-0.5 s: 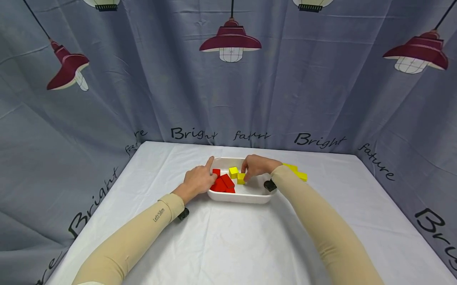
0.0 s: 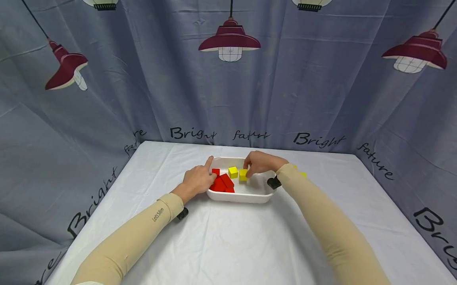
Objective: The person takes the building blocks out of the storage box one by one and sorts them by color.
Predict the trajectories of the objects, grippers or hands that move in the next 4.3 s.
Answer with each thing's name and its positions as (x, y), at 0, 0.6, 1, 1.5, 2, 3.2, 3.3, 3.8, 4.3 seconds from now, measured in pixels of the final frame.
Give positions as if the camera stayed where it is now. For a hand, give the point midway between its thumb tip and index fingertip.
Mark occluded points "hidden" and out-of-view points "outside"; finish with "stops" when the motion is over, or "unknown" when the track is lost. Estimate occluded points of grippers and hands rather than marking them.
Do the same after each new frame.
yellow cube block: (243, 175) (255, 167) (267, 162) (284, 163) (301, 168) (309, 173) stops
right hand: (251, 175) (263, 168) (275, 162) (292, 163) (310, 169) (317, 172) (317, 172) (316, 171) (304, 167)

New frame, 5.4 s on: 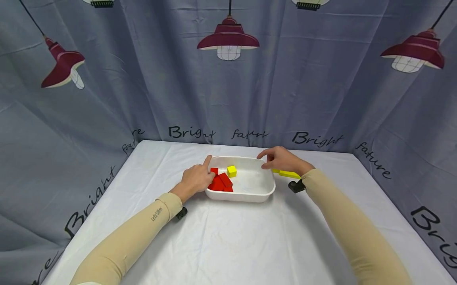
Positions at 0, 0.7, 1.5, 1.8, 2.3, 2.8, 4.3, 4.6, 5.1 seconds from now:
yellow cube block: (231, 171) (231, 171) (231, 171) (231, 171) (232, 172) (234, 173) (263, 170) (270, 168) (282, 167)
right hand: (266, 164) (249, 166) (240, 170) (239, 171) (239, 172) (240, 172) (271, 169) (278, 168) (290, 168)

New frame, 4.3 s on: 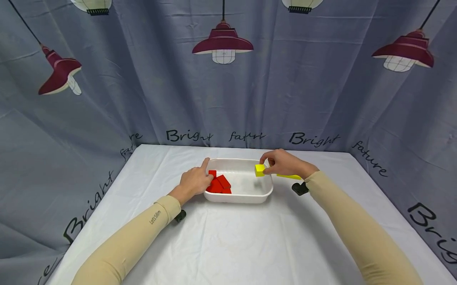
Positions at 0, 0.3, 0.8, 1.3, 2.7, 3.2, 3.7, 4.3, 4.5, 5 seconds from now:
yellow cube block: (260, 170) (266, 168) (278, 167) (284, 174) stops
right hand: (268, 170) (275, 168) (286, 168) (293, 174) (288, 170) (275, 167) (268, 166) (254, 171) (250, 172) (240, 179)

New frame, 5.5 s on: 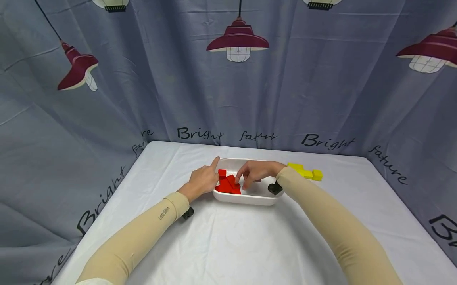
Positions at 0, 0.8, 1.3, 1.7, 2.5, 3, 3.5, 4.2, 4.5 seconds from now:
red cube block: (236, 192) (237, 192) (237, 191) (240, 188) (253, 179) (265, 176) (280, 177) (296, 184) (294, 191)
right hand: (245, 187) (246, 193) (247, 192) (248, 189) (261, 179) (274, 177) (290, 178) (305, 184) (303, 191)

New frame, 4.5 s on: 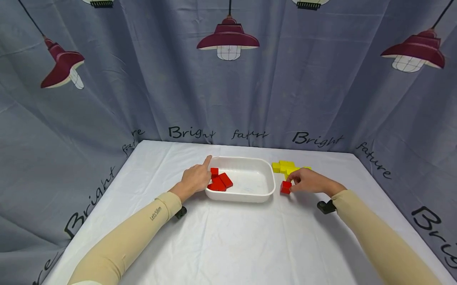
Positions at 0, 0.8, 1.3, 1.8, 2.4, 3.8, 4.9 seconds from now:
flat red rectangular block: (226, 180) (226, 180) (226, 180) (226, 180) (226, 180) (226, 180) (235, 174)
right hand: (294, 188) (290, 191) (288, 183) (274, 176) (255, 174) (231, 180) (241, 176)

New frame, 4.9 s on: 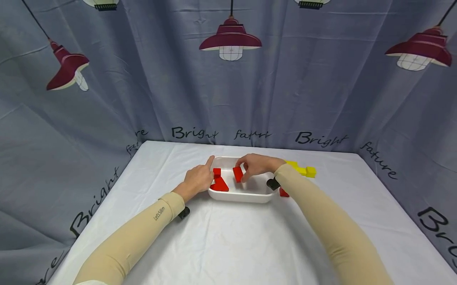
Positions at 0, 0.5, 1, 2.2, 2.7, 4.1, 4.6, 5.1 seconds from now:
flat red rectangular block: (238, 174) (247, 172) (264, 171) (293, 179) (302, 184) (302, 191) (297, 191) (298, 192)
right hand: (243, 176) (253, 174) (269, 174) (299, 181) (307, 187) (310, 193) (305, 195) (305, 193)

